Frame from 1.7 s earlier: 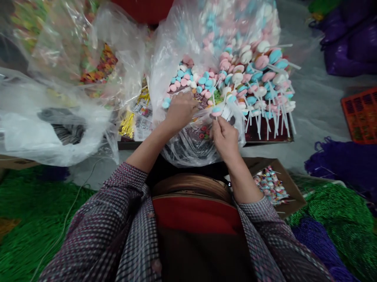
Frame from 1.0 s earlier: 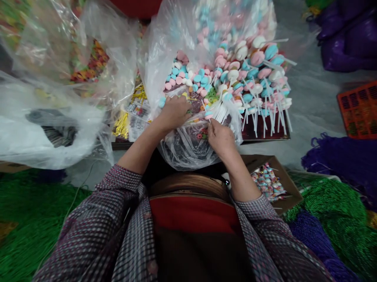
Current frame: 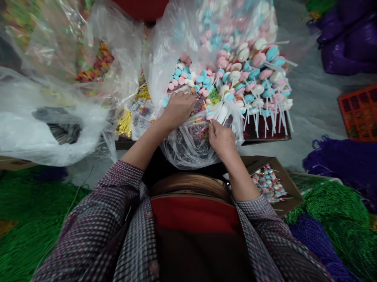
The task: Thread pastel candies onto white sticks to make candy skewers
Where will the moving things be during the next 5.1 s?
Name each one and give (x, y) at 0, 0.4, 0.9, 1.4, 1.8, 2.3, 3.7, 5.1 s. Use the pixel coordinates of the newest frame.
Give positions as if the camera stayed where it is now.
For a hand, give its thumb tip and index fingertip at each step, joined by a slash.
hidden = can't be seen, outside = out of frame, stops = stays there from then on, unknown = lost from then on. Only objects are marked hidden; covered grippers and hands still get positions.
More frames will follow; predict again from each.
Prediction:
white stick with stacked pastel candies: (210, 116) (203, 121) (206, 122) (222, 114) (217, 114) (210, 119) (221, 114) (212, 101)
white round candy: hidden hidden hidden hidden hidden hidden (193, 87) (199, 109)
left hand: (190, 107)/(193, 103) (191, 104)/(193, 102) (196, 109)/(201, 110) (202, 104)/(202, 106) (197, 97)/(199, 100) (199, 101)/(200, 102) (191, 88)/(195, 84) (203, 107)/(207, 101)
right hand: (210, 125)/(208, 122) (204, 128)/(198, 133) (203, 128)/(202, 139) (218, 118)/(210, 125) (214, 121)/(206, 128) (206, 125)/(203, 135) (217, 120)/(209, 127) (204, 101)/(201, 118)

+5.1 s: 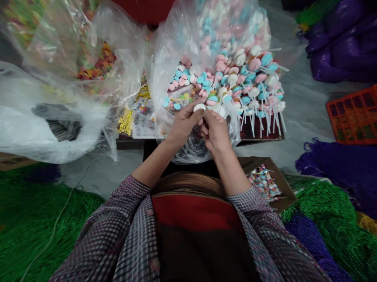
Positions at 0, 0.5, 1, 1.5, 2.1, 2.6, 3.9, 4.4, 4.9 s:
white stick with stacked pastel candies: (212, 101) (211, 102) (213, 103) (204, 128) (205, 130) (210, 123) (216, 110) (215, 110) (208, 117)
white round candy: (199, 109) (199, 114) (193, 108) (195, 105) (197, 112) (208, 116) (215, 105) (215, 104) (206, 110)
left hand: (203, 107)/(207, 102) (208, 120)/(206, 110) (194, 107)/(195, 108) (196, 103)/(195, 105) (197, 112)/(197, 107) (199, 118)/(207, 111) (181, 98)/(184, 98) (183, 106)/(183, 105) (188, 104)/(184, 106)
right hand: (205, 101)/(201, 118) (202, 106)/(203, 118) (210, 108)/(202, 114) (203, 135)/(196, 140) (204, 134)/(197, 141) (207, 125)/(206, 136) (212, 117)/(207, 127) (212, 117)/(209, 129) (207, 122)/(202, 133)

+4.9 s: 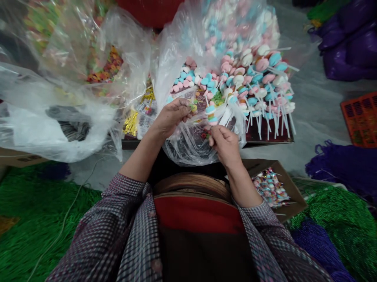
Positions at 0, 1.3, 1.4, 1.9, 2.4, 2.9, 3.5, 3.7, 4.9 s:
white stick with stacked pastel candies: (213, 119) (204, 126) (204, 126) (206, 127) (218, 109) (217, 109) (217, 111) (217, 107) (209, 100)
white round candy: (211, 111) (201, 119) (201, 119) (204, 120) (218, 103) (217, 104) (216, 105) (217, 101) (209, 95)
blue round candy: hidden hidden hidden hidden hidden hidden (180, 89) (191, 89) (201, 112)
small green candy ring: (194, 107) (195, 104) (195, 105) (202, 115) (218, 97) (217, 98) (216, 99) (216, 94) (206, 89)
left hand: (192, 105)/(189, 107) (193, 105)/(190, 104) (192, 106)/(191, 105) (195, 113)/(199, 112) (183, 102)/(184, 103) (178, 104)/(179, 102) (178, 92)/(179, 88) (187, 90)/(182, 87) (205, 113)/(200, 109)
right hand: (211, 123)/(207, 134) (204, 132)/(198, 139) (204, 132)/(199, 139) (205, 130)/(199, 139) (216, 115)/(212, 125) (214, 117)/(210, 125) (213, 118)/(210, 127) (210, 113)/(210, 125) (205, 114)/(202, 116)

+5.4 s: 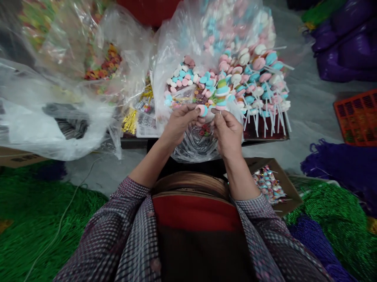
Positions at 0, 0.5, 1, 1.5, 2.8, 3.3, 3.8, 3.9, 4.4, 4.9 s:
white stick with stacked pastel candies: (221, 96) (222, 95) (209, 98) (207, 128) (207, 127) (214, 107) (232, 63) (230, 66) hidden hidden
white candy stick: hidden hidden hidden hidden hidden hidden hidden hidden (218, 119) (201, 117)
white round candy: (222, 92) (222, 90) (208, 93) (205, 122) (204, 121) (211, 102) hidden hidden hidden hidden
blue round candy: (204, 111) (211, 113) (202, 110) (196, 105) (197, 111) (206, 95) hidden hidden hidden hidden
small green candy ring: (222, 84) (222, 83) (205, 87) (202, 116) hidden hidden hidden hidden hidden hidden
left hand: (203, 106)/(200, 109) (199, 106)/(193, 109) (206, 108)/(197, 113) (199, 104)/(193, 104) (197, 112)/(197, 107) (191, 109)/(191, 95) (187, 115)/(191, 109) (187, 115)/(192, 110) (188, 114)/(193, 111) (197, 120)/(203, 118)
right hand: (214, 112)/(208, 113) (210, 109)/(210, 116) (205, 113)/(202, 114) (211, 138)/(203, 141) (211, 135)/(201, 140) (218, 122)/(209, 125) (226, 75)/(224, 72) (225, 92)/(220, 89) (221, 122)/(215, 123) (206, 122)/(199, 120)

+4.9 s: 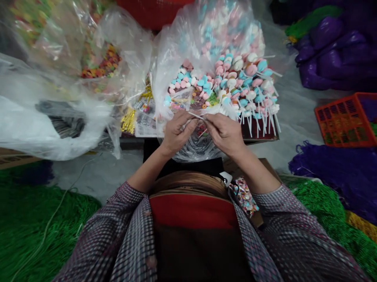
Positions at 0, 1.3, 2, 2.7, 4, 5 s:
white candy stick: (199, 118) (209, 120) (207, 123) (209, 119) (208, 137) (211, 125)
left hand: (196, 120)/(201, 118) (188, 102)/(183, 110) (188, 104)/(185, 110) (195, 109)/(194, 116) (207, 113)/(205, 119) (178, 87)/(182, 85)
right hand: (205, 122)/(197, 120) (226, 127)/(213, 122) (219, 133)/(208, 127) (213, 122)/(206, 116) (205, 125)/(198, 130) (209, 123)/(203, 126)

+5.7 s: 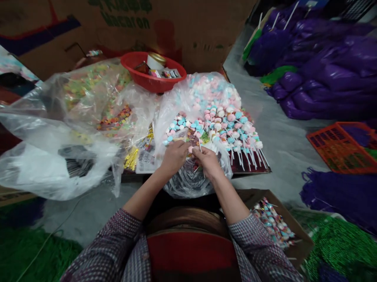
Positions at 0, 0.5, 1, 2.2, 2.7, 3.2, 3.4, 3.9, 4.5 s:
white candy stick: (200, 146) (205, 155) (210, 158) (205, 173) (205, 167) (205, 158) (198, 162) (196, 163) (206, 158)
pink round candy: (191, 150) (191, 153) (190, 152) (198, 156) (199, 158) (203, 152) (195, 158) (194, 160) (205, 154)
left hand: (185, 148)/(191, 146) (193, 150)/(192, 149) (191, 152)/(192, 151) (195, 159)/(201, 154) (198, 159)/(202, 154) (179, 146)/(179, 148) (183, 145)/(182, 145) (187, 146)/(185, 147) (187, 139)/(188, 139)
right hand: (190, 146)/(193, 152) (192, 153)/(193, 153) (203, 156)/(197, 154) (199, 170)/(196, 177) (200, 167)/(199, 175) (201, 159)/(200, 166) (195, 165)/(193, 169) (194, 167)/(190, 170) (203, 159)/(200, 163)

